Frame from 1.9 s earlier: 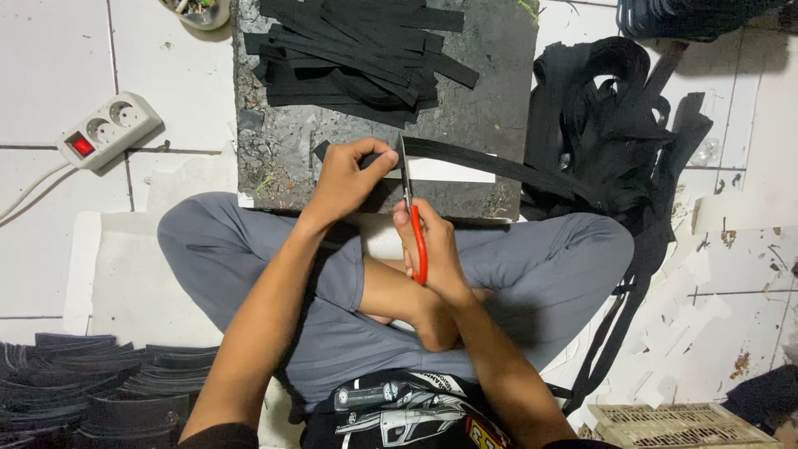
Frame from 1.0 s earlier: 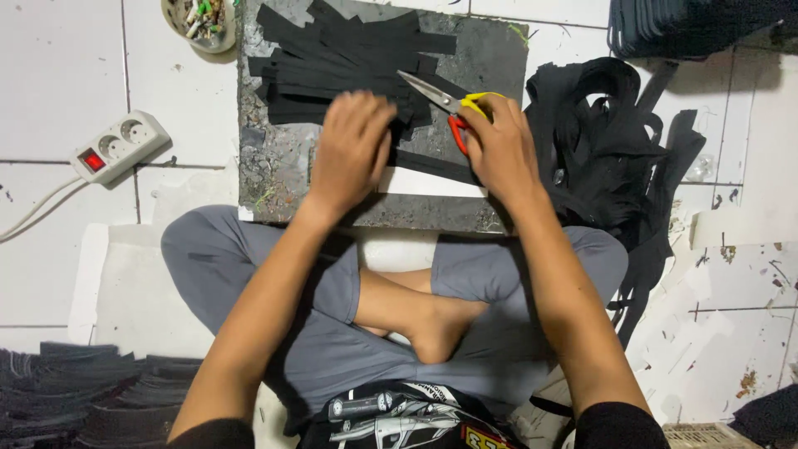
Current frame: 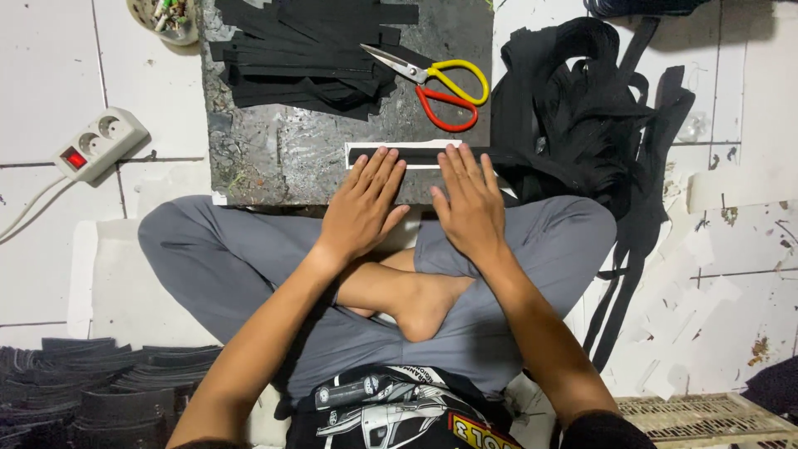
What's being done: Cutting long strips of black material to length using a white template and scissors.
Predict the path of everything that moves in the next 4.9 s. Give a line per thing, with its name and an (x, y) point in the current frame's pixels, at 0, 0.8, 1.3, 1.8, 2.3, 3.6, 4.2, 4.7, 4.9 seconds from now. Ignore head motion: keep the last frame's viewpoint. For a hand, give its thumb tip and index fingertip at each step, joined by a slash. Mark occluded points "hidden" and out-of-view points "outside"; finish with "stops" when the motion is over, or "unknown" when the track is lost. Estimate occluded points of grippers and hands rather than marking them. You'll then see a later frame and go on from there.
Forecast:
scissors with red and yellow handles: (430, 81) (430, 81) (430, 81) (430, 81) (430, 81) (426, 78) (481, 164) (475, 228) (474, 229)
left hand: (407, 209)/(400, 160) (403, 203)/(394, 158) (403, 202)/(395, 158) (402, 201)/(396, 159) (405, 200)/(398, 157) (447, 190)/(445, 148) stops
right hand: (434, 191)/(442, 154) (449, 186)/(457, 152) (468, 179)/(471, 151) (467, 180)/(471, 150) (467, 181)/(470, 150) (457, 104)/(449, 81) (471, 187)/(475, 161) (464, 224)/(458, 228) (464, 227)/(458, 238)

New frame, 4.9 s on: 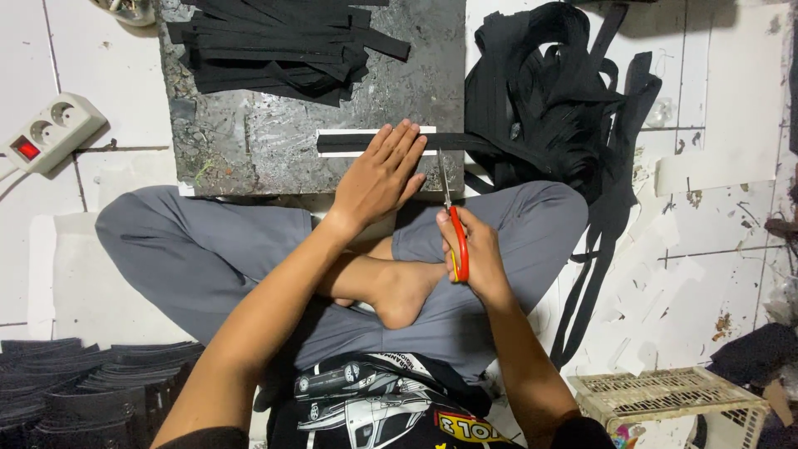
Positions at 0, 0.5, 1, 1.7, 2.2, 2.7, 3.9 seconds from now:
scissors with red and yellow handles: (451, 217) (443, 209) (388, 203) (345, 182) (341, 181) (341, 179) (414, 72)
long black strip: (393, 142) (392, 141) (387, 123) (372, 129) (375, 121) (382, 122) (381, 132)
short black strip: hidden hidden hidden hidden hidden (290, 130) (314, 96)
left hand: (423, 177)/(421, 134) (422, 176)/(421, 133) (353, 113)/(356, 108) (304, 119)/(304, 127) (303, 119)/(303, 123) (303, 121)/(304, 123) (361, 152)/(365, 123)
right hand: (441, 215)/(436, 227) (428, 202)/(427, 212) (371, 213)/(373, 199) (322, 181)/(321, 174) (318, 179)/(319, 180) (317, 175)/(317, 176) (400, 146)/(397, 129)

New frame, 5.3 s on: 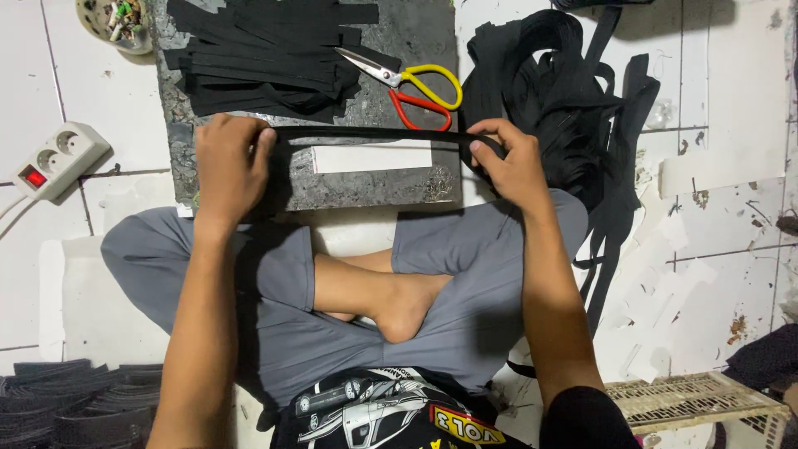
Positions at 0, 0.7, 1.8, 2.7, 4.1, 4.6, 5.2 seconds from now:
long black strip: (372, 132) (399, 156) stops
left hand: (273, 133)/(266, 131) (383, 200)/(374, 160) (394, 207)/(388, 161) (390, 202)/(380, 158) (389, 201)/(380, 158) (388, 199)/(371, 153) (387, 198)/(369, 154)
right hand: (476, 144)/(473, 133) (444, 161)/(449, 141) (414, 185)/(418, 156) (415, 184)/(418, 158) (428, 179)/(429, 153) stops

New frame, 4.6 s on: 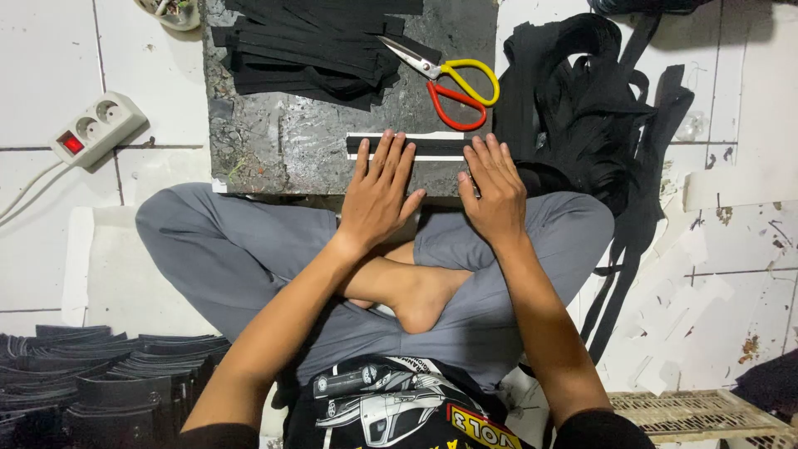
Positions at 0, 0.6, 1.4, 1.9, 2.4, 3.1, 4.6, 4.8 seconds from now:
scissors with red and yellow handles: (443, 76) (443, 76) (443, 76) (443, 76) (443, 76) (471, 122) (458, 214) (433, 214)
long black strip: (436, 147) (437, 147) (436, 147) (431, 146) (419, 145) (412, 144) (436, 143) (426, 133)
left hand: (422, 191)/(409, 143) (421, 189)/(408, 144) (419, 189)/(406, 143) (451, 187)/(449, 141) (452, 190)/(446, 141) (451, 190)/(446, 140) (436, 164)/(428, 113) (401, 127)/(406, 112)
right hand: (464, 173)/(468, 148) (465, 174)/(471, 146) (463, 174)/(471, 146) (463, 172)/(469, 144) (489, 137)/(484, 118) (478, 151)/(470, 116) (439, 212)/(441, 214) (414, 217)/(417, 212)

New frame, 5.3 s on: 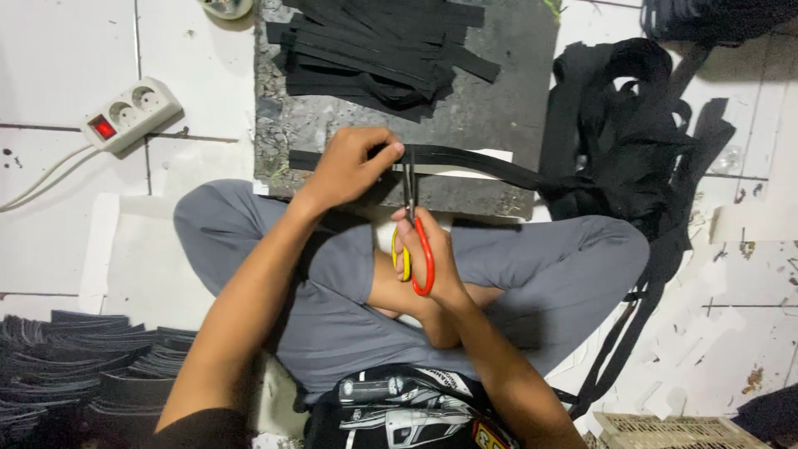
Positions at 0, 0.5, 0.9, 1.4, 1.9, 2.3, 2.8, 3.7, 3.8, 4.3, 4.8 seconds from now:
scissors with red and yellow handles: (411, 224) (408, 211) (408, 210) (407, 211) (407, 209) (406, 210) (414, 215) (484, 89) (489, 94) stops
long black strip: (455, 156) (442, 155) (444, 155) (446, 152) (450, 151) (452, 153) (455, 157) (455, 157) (455, 157) (453, 160) (422, 154)
short black strip: hidden hidden hidden hidden hidden hidden (299, 153) (328, 74) (328, 73) (336, 81) hidden
pile of short black strips: (369, 52) (369, 52) (369, 52) (369, 52) (369, 52) (369, 52) (369, 52) (369, 52) (369, 52) (369, 52) (364, 36)
left hand: (398, 146)/(389, 150) (393, 149)/(390, 150) (392, 150)/(389, 152) (392, 151)/(391, 152) (393, 152)/(390, 154) (392, 151)/(390, 153) (385, 136)/(380, 136) (367, 113)/(362, 72) (372, 116)/(364, 73) (366, 116)/(370, 88) (378, 117)/(379, 91)
right hand: (403, 223)/(394, 221) (394, 207)/(389, 206) (394, 205)/(388, 204) (390, 199)/(389, 208) (395, 199)/(388, 207) (392, 203)/(388, 212) (404, 214)/(398, 213) (495, 114)/(499, 88) (481, 131)/(485, 113) (436, 155)/(438, 129) (384, 113)/(388, 102)

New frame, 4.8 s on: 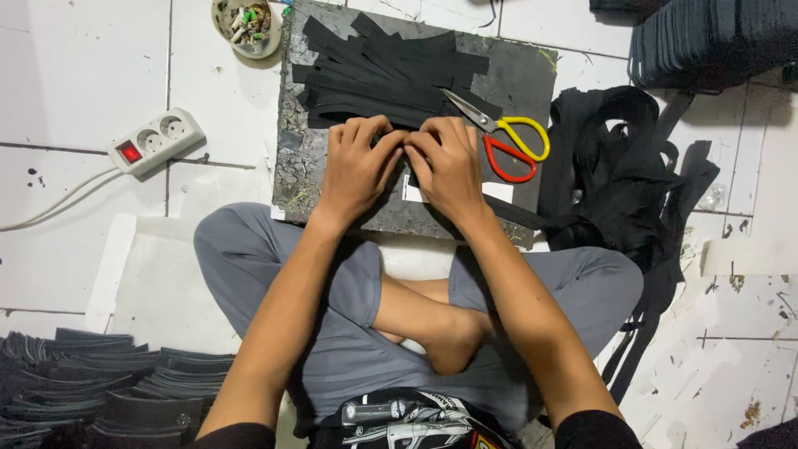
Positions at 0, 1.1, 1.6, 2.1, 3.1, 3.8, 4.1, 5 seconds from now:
long black strip: (503, 208) (503, 208) (503, 208) (464, 187) (528, 211) (540, 231) (527, 207) (543, 234)
left hand: (401, 153)/(403, 131) (377, 109)/(369, 62) (375, 134)/(370, 98) (452, 237)/(455, 196) (452, 237)/(460, 207) (512, 214)/(511, 205) (456, 182)/(449, 184) (512, 235)/(502, 228)
right hand: (406, 150)/(411, 140) (398, 112)/(393, 69) (461, 167)/(472, 137) (459, 232)/(467, 191) (599, 231)/(610, 213) (526, 225)/(536, 207) (544, 220)/(560, 201) (520, 234)/(526, 229)

